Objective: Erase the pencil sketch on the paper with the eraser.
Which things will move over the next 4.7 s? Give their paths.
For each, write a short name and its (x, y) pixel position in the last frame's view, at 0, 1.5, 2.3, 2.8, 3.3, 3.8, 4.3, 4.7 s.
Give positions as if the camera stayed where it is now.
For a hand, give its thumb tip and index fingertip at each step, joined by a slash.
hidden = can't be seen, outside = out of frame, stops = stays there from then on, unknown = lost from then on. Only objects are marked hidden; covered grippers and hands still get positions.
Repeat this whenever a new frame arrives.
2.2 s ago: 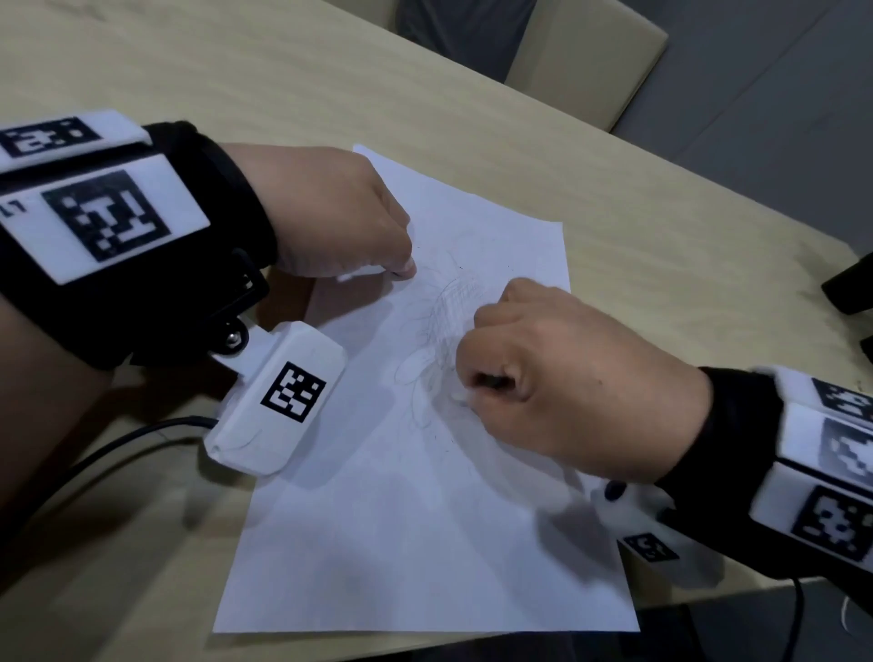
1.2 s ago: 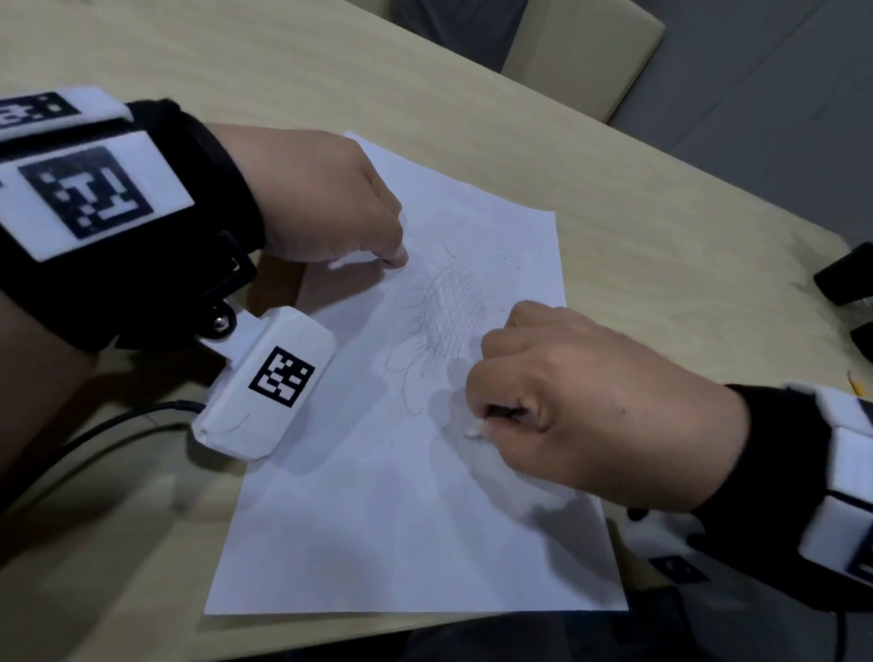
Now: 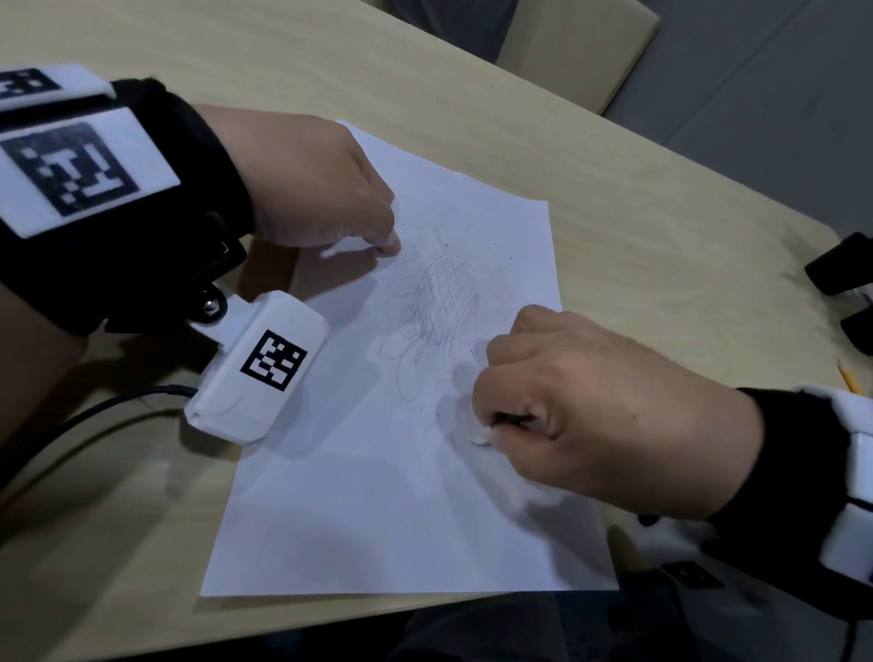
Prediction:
small white eraser: (482, 438) (452, 432) (456, 412) (455, 434) (468, 411) (467, 424) (441, 435) (436, 426)
right hand: (510, 426)/(527, 438) (478, 424)/(484, 433) (482, 404)/(487, 418) (483, 426)/(491, 434) (487, 404)/(502, 413) (491, 413)/(506, 425) (456, 430)/(471, 440) (457, 424)/(470, 431)

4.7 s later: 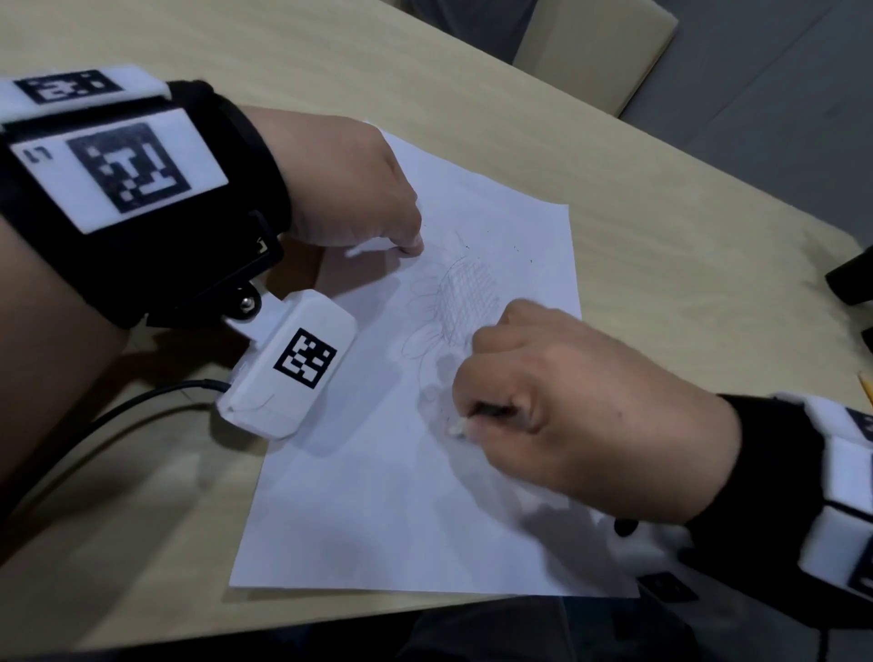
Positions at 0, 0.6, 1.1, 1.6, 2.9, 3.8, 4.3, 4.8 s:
small white eraser: (457, 427) (456, 423) (449, 426) (441, 421) (435, 393) (423, 386) (427, 368) (431, 361)
left hand: (437, 242)/(402, 253) (425, 235)/(397, 250) (421, 229)/(397, 245) (422, 228)/(398, 244) (422, 231)/(396, 245) (422, 233)/(388, 250) (421, 235)/(383, 252) (418, 234)/(391, 250)
right hand: (479, 426)/(491, 433) (482, 419)/(491, 428) (471, 422)/(480, 431) (461, 410)/(477, 420) (458, 388)/(465, 399) (447, 380)/(455, 391) (450, 364)/(459, 375) (455, 357)/(460, 371)

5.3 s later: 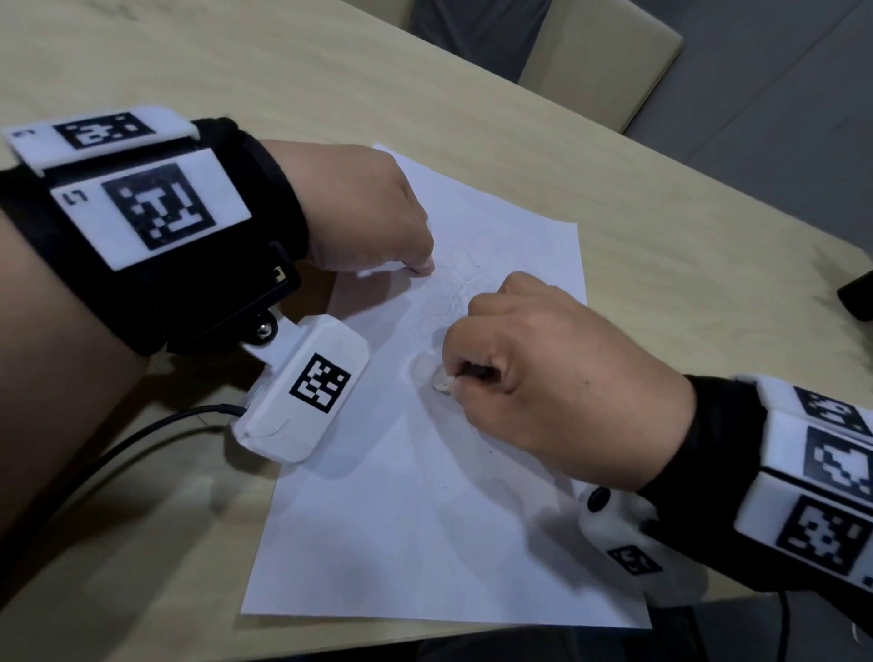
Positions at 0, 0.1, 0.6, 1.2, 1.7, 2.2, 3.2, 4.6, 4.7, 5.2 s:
small white eraser: (442, 384) (439, 398) (444, 387) (466, 395) (450, 380) (439, 392) (441, 407) (436, 394) (452, 360) (464, 366)
left hand: (432, 254)/(408, 269) (433, 254)/(407, 269) (439, 263)/(410, 276) (427, 256)/(389, 278) (428, 262)/(396, 280) (424, 258)/(396, 269) (427, 252)/(395, 272) (424, 254)/(387, 274) (426, 255)/(391, 275) (429, 252)/(403, 271)
right hand: (470, 380)/(479, 393) (465, 388)/(477, 403) (466, 377)/(480, 393) (481, 389)/(484, 393) (459, 385)/(472, 384) (464, 386)/(478, 392) (458, 399)/(475, 407) (459, 388)/(463, 397) (468, 356)/(473, 368) (478, 364)/(483, 376)

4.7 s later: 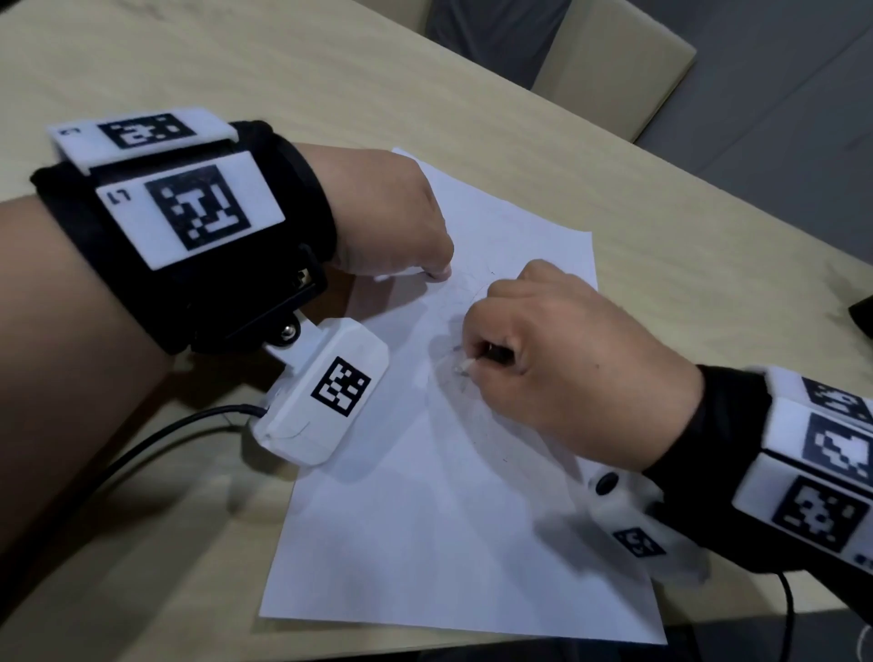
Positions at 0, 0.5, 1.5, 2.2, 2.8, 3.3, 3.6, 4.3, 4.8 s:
small white eraser: (467, 366) (478, 373) (472, 369) (446, 382) (435, 373) (427, 382) (436, 366) (448, 362) (463, 353)
left hand: (443, 261)/(407, 279) (446, 257)/(418, 275) (444, 258)/(419, 276) (447, 257)/(403, 273) (446, 255)/(413, 266) (446, 259)/(417, 273) (448, 260)/(430, 271) (444, 256)/(406, 271) (448, 254)/(416, 268)
right hand: (483, 363)/(487, 375) (492, 371)/(497, 383) (491, 365)/(497, 378) (469, 375)/(475, 384) (454, 367)/(462, 377) (447, 373)/(455, 385) (449, 363)/(458, 373) (464, 349)/(470, 358) (479, 350)/(485, 364)

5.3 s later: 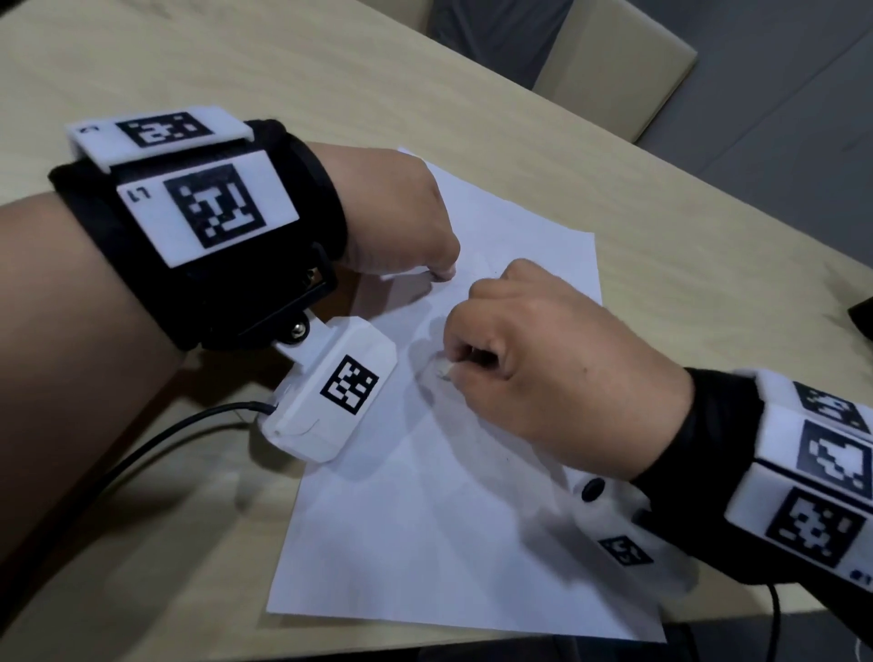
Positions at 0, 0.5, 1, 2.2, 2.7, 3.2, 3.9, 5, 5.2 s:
small white eraser: (446, 370) (452, 359) (463, 349) (464, 372) (461, 364) (470, 360) (453, 329) (454, 337) (451, 326)
left hand: (454, 259)/(413, 273) (454, 258)/(417, 272) (451, 263)/(415, 276) (448, 259)/(417, 272) (446, 260)/(414, 273) (449, 258)/(415, 268) (444, 258)/(430, 274) (427, 286)/(416, 263) (429, 280)/(427, 252)
right hand: (463, 366)/(468, 377) (467, 355)/(469, 369) (467, 345)/(474, 356) (474, 361)/(485, 373) (474, 353)/(480, 368) (480, 351)/(483, 364) (461, 322)/(465, 335) (469, 327)/(477, 339) (464, 323)/(468, 335)

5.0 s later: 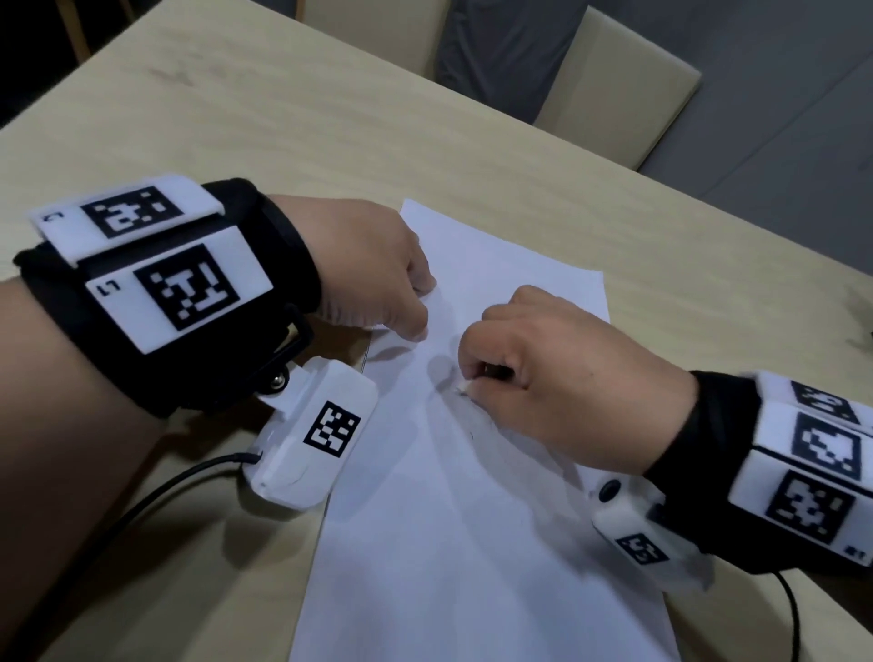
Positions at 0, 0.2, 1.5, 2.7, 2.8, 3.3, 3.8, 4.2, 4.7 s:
small white eraser: (462, 386) (459, 375) (475, 375) (481, 376) (475, 383) (464, 385) (499, 349) (488, 366) (473, 371)
left hand: (434, 337)/(424, 310) (436, 331)/(435, 298) (414, 293)/(398, 302) (427, 363)/(421, 289) (421, 360)/(418, 290) (428, 362)/(423, 291) (427, 353)/(407, 305) (428, 352)/(392, 294) (427, 351)/(389, 299)
right hand: (477, 376)/(485, 388) (472, 372)/(477, 384) (489, 366)/(496, 378) (490, 370)/(501, 380) (484, 372)/(496, 384) (474, 372)/(478, 384) (506, 337)/(514, 348) (493, 355)/(490, 364) (474, 360)/(486, 361)

